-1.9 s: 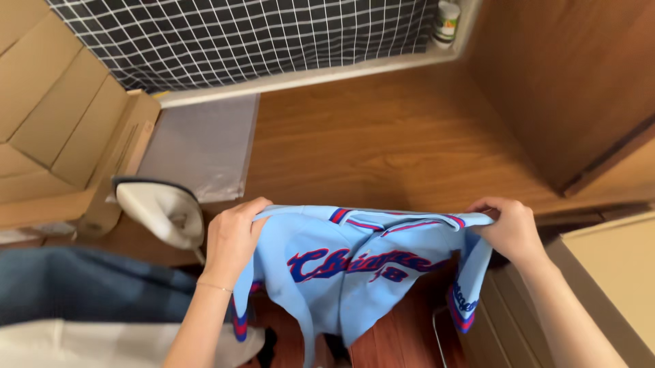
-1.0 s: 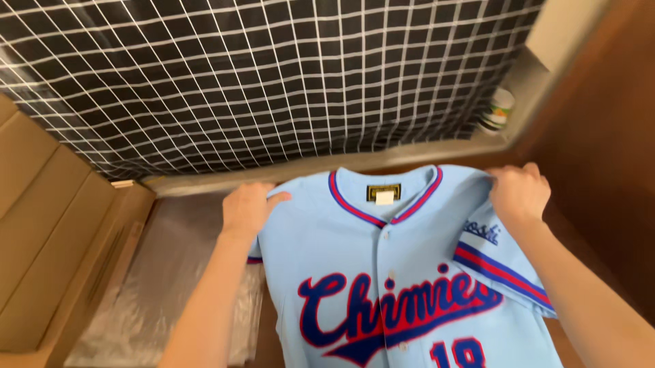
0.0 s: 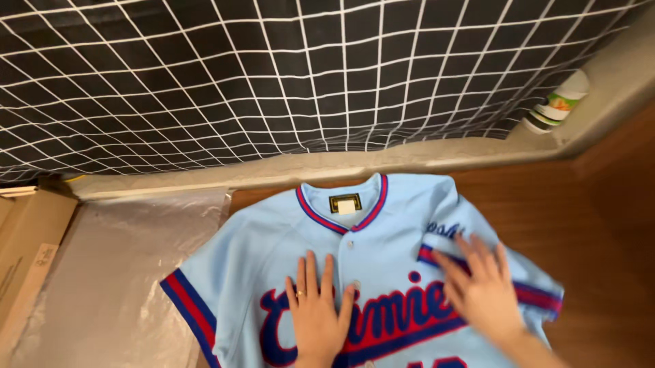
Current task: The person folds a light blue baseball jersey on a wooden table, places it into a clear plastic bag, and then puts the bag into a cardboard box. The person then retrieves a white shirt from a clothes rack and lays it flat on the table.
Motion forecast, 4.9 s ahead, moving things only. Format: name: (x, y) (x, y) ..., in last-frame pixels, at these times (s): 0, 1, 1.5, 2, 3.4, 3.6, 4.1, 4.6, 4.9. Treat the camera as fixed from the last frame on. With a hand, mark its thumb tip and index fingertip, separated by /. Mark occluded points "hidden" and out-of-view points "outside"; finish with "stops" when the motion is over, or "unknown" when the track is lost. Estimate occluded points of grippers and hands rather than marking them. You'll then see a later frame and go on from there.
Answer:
light blue baseball jersey: (363, 322) outside (391, 367) outside outside outside (383, 358) (385, 345) (381, 330)
left hand: (352, 288)/(329, 256) outside (193, 345)/(167, 335) outside (218, 335)/(219, 334) (194, 306)/(212, 311) (287, 321)/(286, 282) (240, 244)/(243, 229) (236, 220)/(245, 199)
right hand: (445, 282)/(437, 254) outside/(436, 345) outside/(436, 339) outside (438, 355)/(441, 334) (441, 321)/(447, 292) (448, 323)/(450, 288) (448, 321)/(451, 286) (443, 303)/(443, 290)

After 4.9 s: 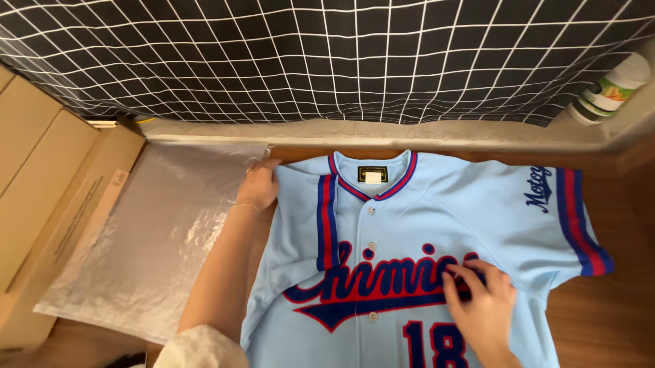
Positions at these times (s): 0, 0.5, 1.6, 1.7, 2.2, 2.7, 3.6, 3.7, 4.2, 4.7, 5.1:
light blue baseball jersey: (387, 296) (384, 292) (376, 296) (376, 296) (377, 298) (376, 290) (372, 280) (372, 282) (383, 276) (377, 297) (382, 278)
left hand: (270, 177)/(280, 161) (275, 180)/(282, 168) (301, 202)/(290, 182) (310, 208)/(296, 188) (326, 228)/(312, 206) (504, 287)/(508, 250) (444, 208)/(436, 200) (446, 210)/(439, 198) (427, 207)/(426, 189) (284, 210)/(274, 205) (279, 177)/(277, 177)
right hand: (449, 277)/(450, 266) (312, 211)/(325, 205) (436, 233)/(445, 214) (525, 248)/(550, 231) (550, 240)/(559, 249) (549, 270)/(555, 267) (477, 226)/(486, 207) (503, 190)/(515, 176) (457, 208)/(457, 187) (473, 213)/(486, 199) (491, 182)/(500, 172)

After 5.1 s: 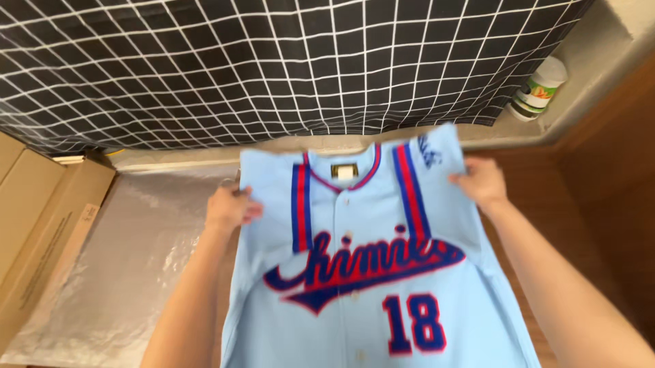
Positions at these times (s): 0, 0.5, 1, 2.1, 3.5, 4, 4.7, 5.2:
light blue baseball jersey: (358, 276) (350, 245) (369, 346) (363, 349) (369, 329) (367, 339) (367, 335) (381, 307)
left hand: (252, 192)/(252, 192) (202, 225)/(216, 208) (250, 358)/(231, 355) (249, 355)/(252, 341) (242, 365)/(235, 351) outside (326, 286)/(312, 258) (262, 255)/(228, 239)
right hand: (448, 177)/(455, 167) (526, 189)/(540, 171) (528, 341)/(525, 351) (483, 367)/outside (502, 360)/(492, 350) outside (375, 282)/(369, 257) (470, 239)/(515, 212)

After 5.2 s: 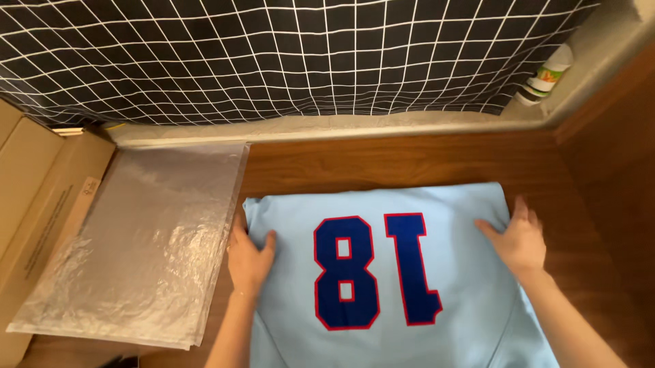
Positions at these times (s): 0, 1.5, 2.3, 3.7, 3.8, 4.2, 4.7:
light blue baseball jersey: (389, 286) (392, 314) (395, 294) (404, 293) (395, 289) (387, 299) (399, 298)
left hand: (272, 234)/(237, 217) (257, 251)/(250, 246) (261, 221)/(254, 239) (375, 228)/(366, 203) (402, 231)/(395, 207) (406, 250)/(388, 223) (422, 232)/(410, 227)
right hand: (478, 223)/(523, 197) (534, 248)/(535, 273) (468, 242)/(477, 227) outside (529, 364)/(517, 364) (480, 358)/(460, 341) (475, 311)/(464, 307)

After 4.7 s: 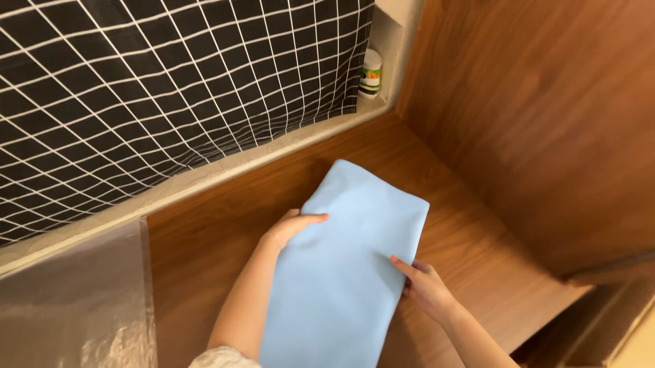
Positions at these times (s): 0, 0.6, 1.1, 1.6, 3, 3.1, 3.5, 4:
light blue baseball jersey: (338, 281) (332, 214) (417, 86) (368, 285) (320, 301) (326, 306) (324, 313) (329, 312)
left hand: (329, 217)/(322, 219) (337, 124)/(309, 135) (322, 146)/(317, 106) outside (237, 342)/(246, 328) (235, 357)/(241, 339) (176, 333)/(170, 357) (189, 330)/(169, 362)
right hand: (391, 257)/(386, 261) (376, 158)/(390, 153) (385, 171)/(412, 127) outside (379, 228)/(377, 231) (384, 249)/(386, 254) (378, 251)/(387, 260) (378, 242)/(389, 246)

